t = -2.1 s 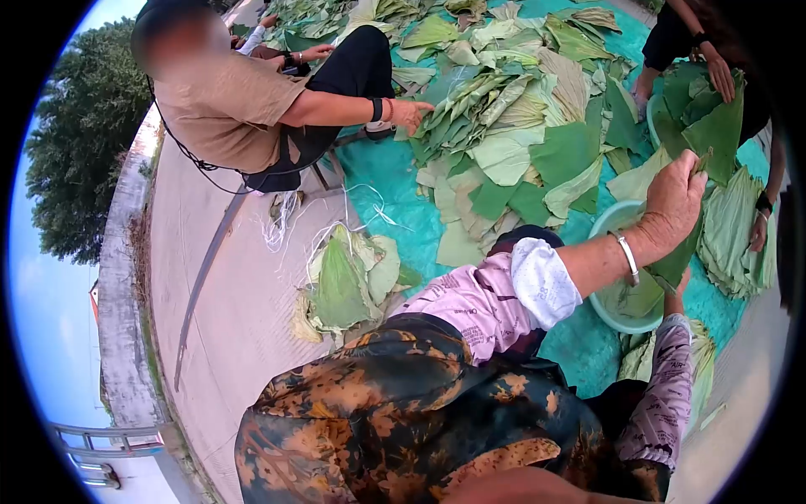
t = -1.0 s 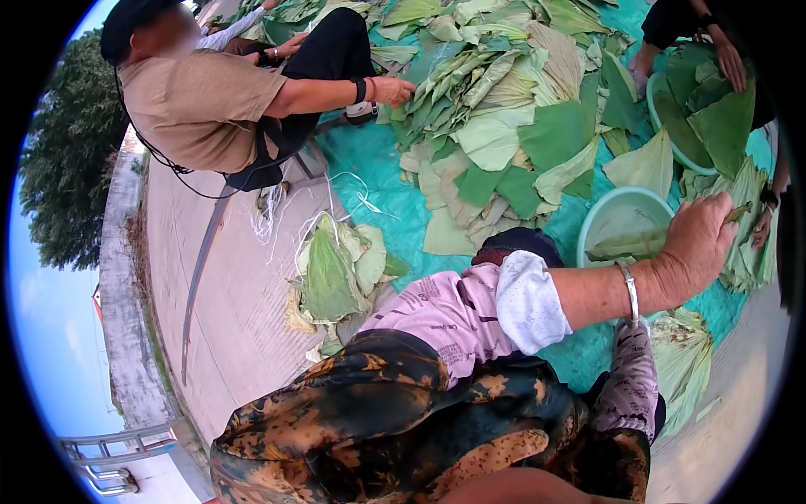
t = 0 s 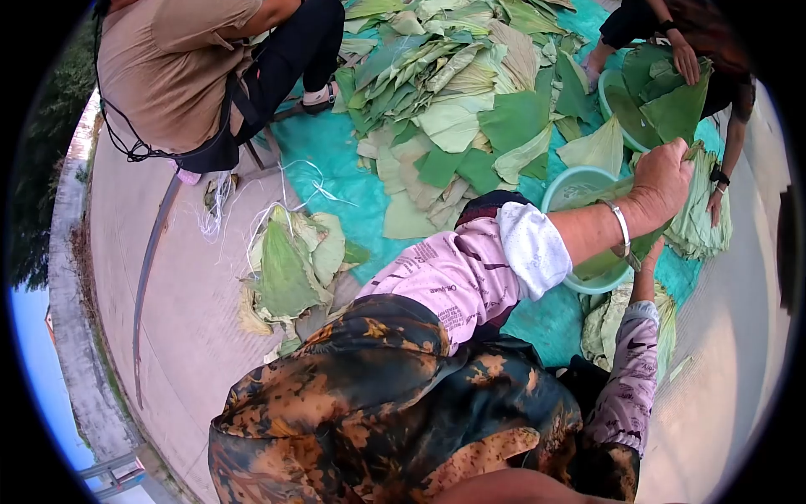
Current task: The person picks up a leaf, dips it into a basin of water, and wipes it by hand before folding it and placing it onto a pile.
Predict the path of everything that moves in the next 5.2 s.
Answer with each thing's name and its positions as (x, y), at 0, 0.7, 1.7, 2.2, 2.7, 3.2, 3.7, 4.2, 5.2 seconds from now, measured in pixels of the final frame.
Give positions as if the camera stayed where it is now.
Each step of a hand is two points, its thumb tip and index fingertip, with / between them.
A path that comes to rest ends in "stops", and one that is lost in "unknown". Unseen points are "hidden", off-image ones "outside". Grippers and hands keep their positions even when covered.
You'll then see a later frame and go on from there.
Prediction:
light green folded lotus leaf: (600, 266) (629, 242) (657, 329) (648, 363) (679, 385) hidden hidden hidden hidden
dark green lotus leaf with pale veined underside: (647, 234) (640, 207) (645, 215) (648, 233) (652, 267) (632, 277) (587, 281) (569, 290) (564, 314)
left hand: (689, 164)/(678, 163) (676, 129)/(673, 123) (683, 157)/(681, 153) (681, 187)/(677, 183) (689, 218)/(682, 216) (684, 214)/(671, 210) (663, 190)/(650, 182) (660, 207)/(652, 196) (659, 290)/(662, 276)
right hand: (653, 225)/(648, 216) (658, 226)/(658, 221) (693, 326)/(694, 322) (683, 344)/(683, 341) (691, 341)/(693, 338) (674, 331)/(682, 327) (710, 267)/(714, 260) (673, 256)/(688, 213) (642, 294)/(648, 266)

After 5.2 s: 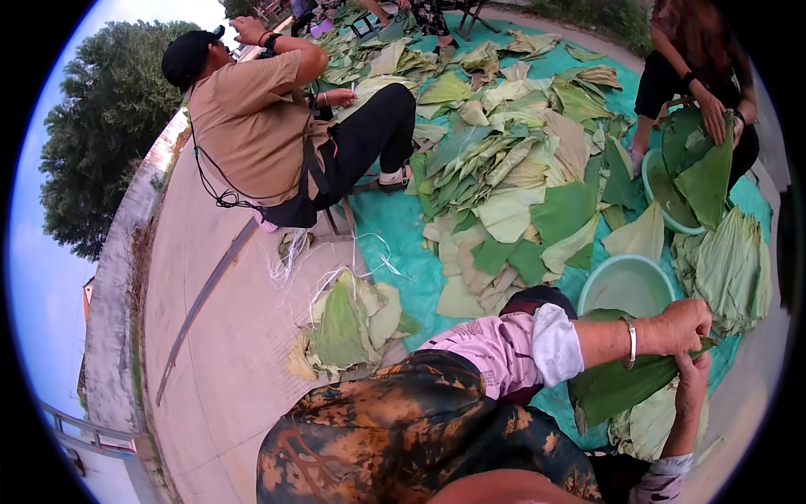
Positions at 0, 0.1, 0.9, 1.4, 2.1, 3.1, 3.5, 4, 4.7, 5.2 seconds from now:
dark green lotus leaf with pale veined underside: (623, 378) (624, 377) (656, 313) (658, 314) (626, 307) (633, 313) (658, 307) (658, 326) (660, 335) (661, 309)
left hand: (692, 349)/(694, 338) (691, 351)/(694, 341) (684, 375)/(683, 368) (650, 401)/(651, 399) (643, 402)/(648, 398) (642, 404)/(647, 399) (666, 352)/(670, 347) (678, 306)/(677, 296) (672, 319)/(676, 304) (674, 284)/(681, 279)
right hand: (681, 353)/(684, 334) (681, 353)/(684, 336) (705, 321)/(702, 321) (708, 308)/(707, 307) (638, 310)/(643, 299) (625, 327)/(628, 320) (669, 310)/(666, 306) (689, 294)/(683, 293) (697, 294)/(691, 291) (699, 289)/(699, 281)

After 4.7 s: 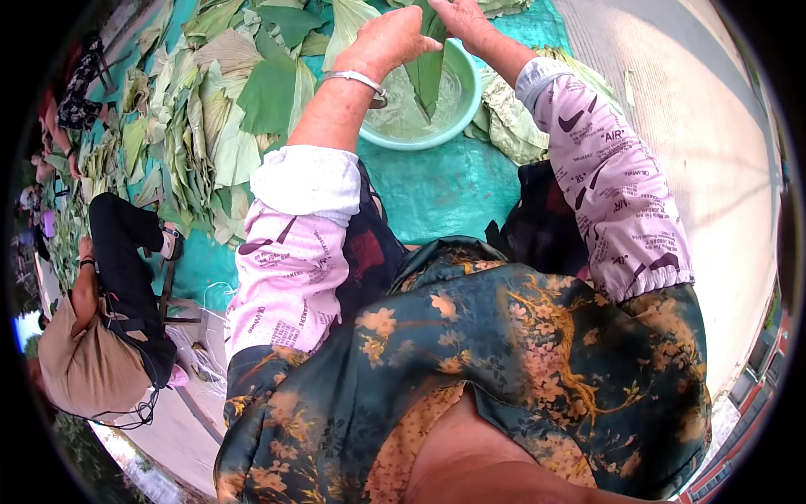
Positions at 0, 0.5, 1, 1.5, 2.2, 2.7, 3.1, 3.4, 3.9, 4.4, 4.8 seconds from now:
dark green lotus leaf with pale veined underside: (427, 66) (398, 48) (403, 46) (409, 40) (497, 92) (511, 130) (515, 130) (518, 133) (532, 127) stops
left hand: (425, 39)/(414, 25) (395, 16)/(401, 5) (389, 12)/outside (374, 9)/(367, 2) (459, 51)/(451, 46) (485, 90)/(478, 85) (499, 79)/(492, 74) (507, 75)/(499, 58) (511, 133)/(495, 98) unknown
right hand: outside/(425, 1) outside (434, 26)/(432, 16) (452, 8)/(450, 6) (534, 70)/(535, 70) (543, 121)/(545, 124) (549, 121)/(549, 125) (551, 122)/(552, 126) (556, 124)/(560, 120) (529, 139)/(536, 114) (536, 136)/(540, 114)

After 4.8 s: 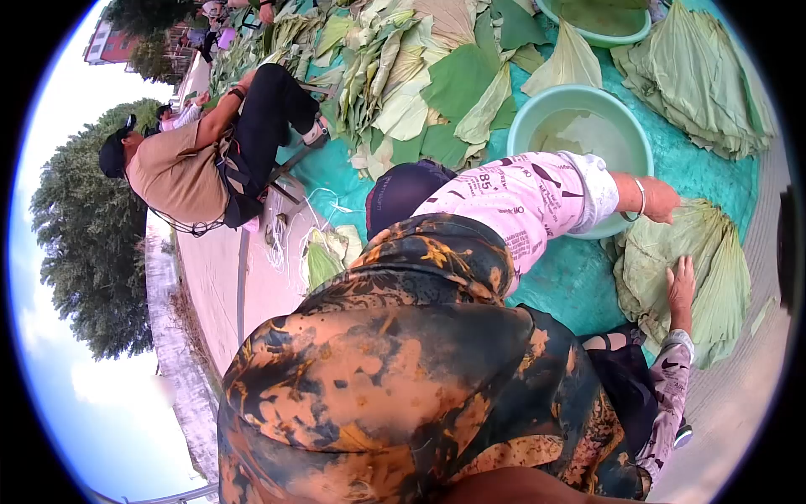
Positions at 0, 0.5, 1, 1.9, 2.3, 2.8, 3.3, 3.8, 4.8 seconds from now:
left hand: (663, 223)/(663, 205) (381, 143)/(382, 142) (385, 265)/(389, 266) (378, 177)/(379, 174) (395, 95)/(391, 84) (424, 66)/(407, 47) (422, 50)/(420, 32) (396, 46)/(396, 35) outside

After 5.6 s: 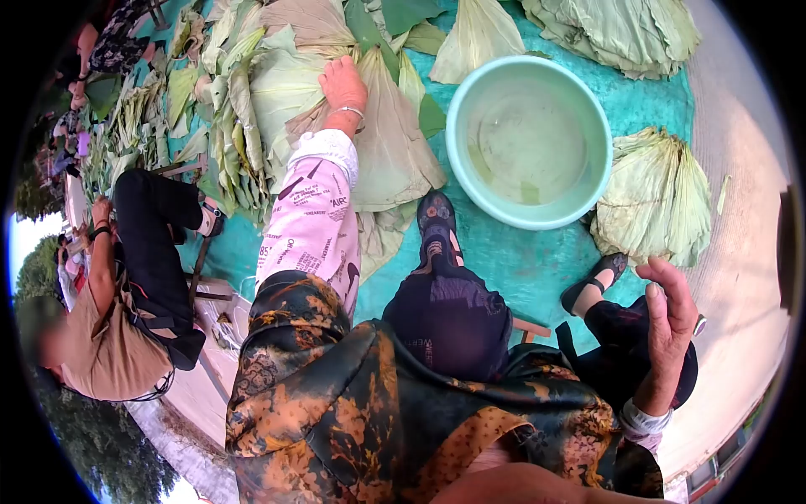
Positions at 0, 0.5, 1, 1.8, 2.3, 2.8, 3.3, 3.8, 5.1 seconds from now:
bunch of brownish lotus leaves: (382, 139) (370, 159) (401, 176) (566, 228) (423, 134) (412, 194) (411, 255) (420, 255) (463, 94)
bright green folded lotus leaf: hidden hidden (519, 204) (664, 301) (633, 195) (616, 188) (599, 164) (571, 144) (601, 176)
left hand: (359, 78)/(346, 66) (342, 148)/(342, 132) (387, 291)/(395, 276) (615, 280)/(624, 250) (387, 157)/(338, 115) (223, 290)/(172, 248) (191, 407)/(153, 367) outside/(121, 474) (418, 187)/(308, 68)
right hand: (654, 289)/(657, 263) (653, 334)/(660, 311) (674, 358)/(708, 331) (684, 282)/(678, 247) (693, 204)/(689, 183) (678, 192)/(676, 164) (673, 182)/(670, 163) (597, 154)/(596, 141) (638, 162)/(638, 154)

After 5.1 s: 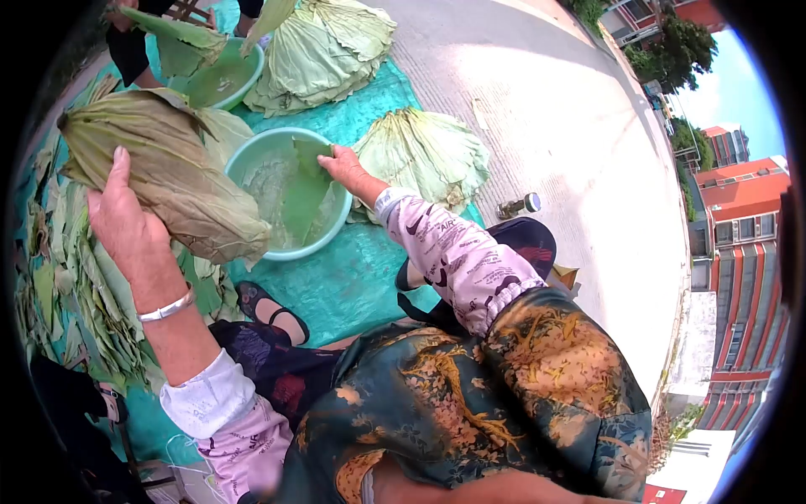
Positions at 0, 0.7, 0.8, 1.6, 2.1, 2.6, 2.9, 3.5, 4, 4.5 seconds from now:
bunch of brownish lotus leaves: (170, 174) (210, 164) (216, 158) (253, 136) (273, 126) (292, 117) (304, 114) (302, 119) (309, 117) (292, 124)
bright green folded lotus leaf: (306, 189) (339, 151) (364, 137) (480, 148) (472, 144) (465, 142) (463, 141) stops
left hand: (124, 146)/(112, 148) (158, 128)/(150, 137) (174, 118)/(163, 126) (227, 98)/(204, 99) (247, 92)/(225, 91) (267, 77)/(243, 77) (282, 70)/(254, 70) (279, 74)/(249, 74) (289, 81)/(265, 77) (277, 101)/(264, 95)
right hand: (318, 159)/(321, 156) (365, 110)/(362, 108) (396, 98)/(394, 99) (461, 112)/(465, 116) (441, 114)/(445, 116) (421, 114)/(426, 112) (410, 112)/(417, 113) (480, 130)/(484, 134) (443, 121)/(453, 112) (388, 92)/(389, 82)

